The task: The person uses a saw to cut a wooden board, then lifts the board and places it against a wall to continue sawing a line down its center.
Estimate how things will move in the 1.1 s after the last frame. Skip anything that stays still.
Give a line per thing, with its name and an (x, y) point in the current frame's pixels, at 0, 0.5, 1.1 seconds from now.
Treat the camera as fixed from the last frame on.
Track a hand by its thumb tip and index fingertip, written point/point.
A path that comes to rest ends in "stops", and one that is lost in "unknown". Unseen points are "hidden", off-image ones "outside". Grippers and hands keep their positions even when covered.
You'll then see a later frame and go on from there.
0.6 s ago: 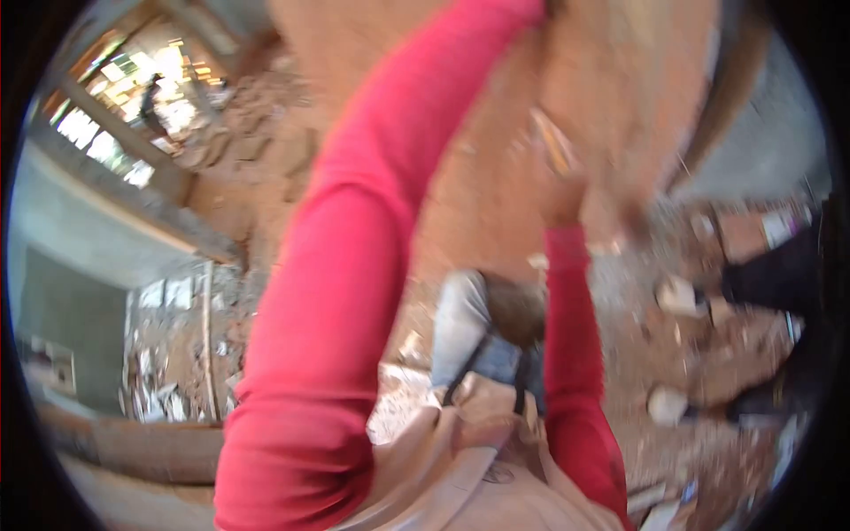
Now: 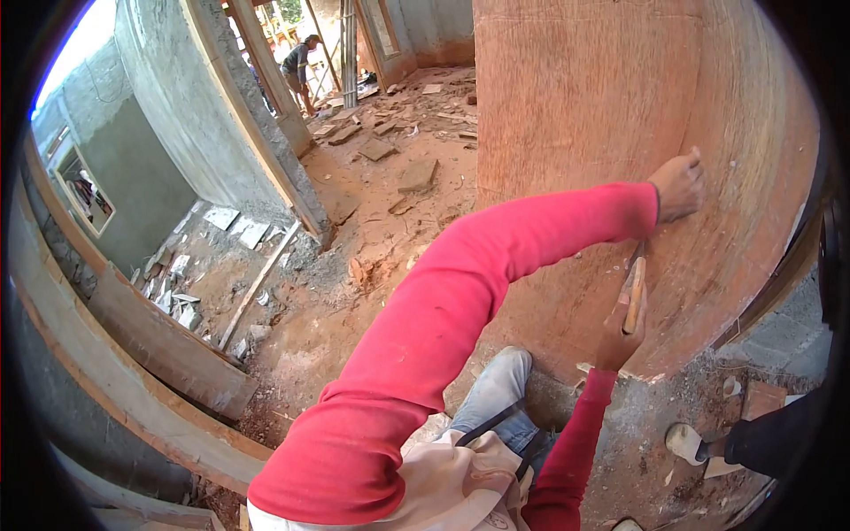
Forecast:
left hand: (690, 196)/(689, 182) (674, 204)/(673, 190) (668, 204)/(668, 193)

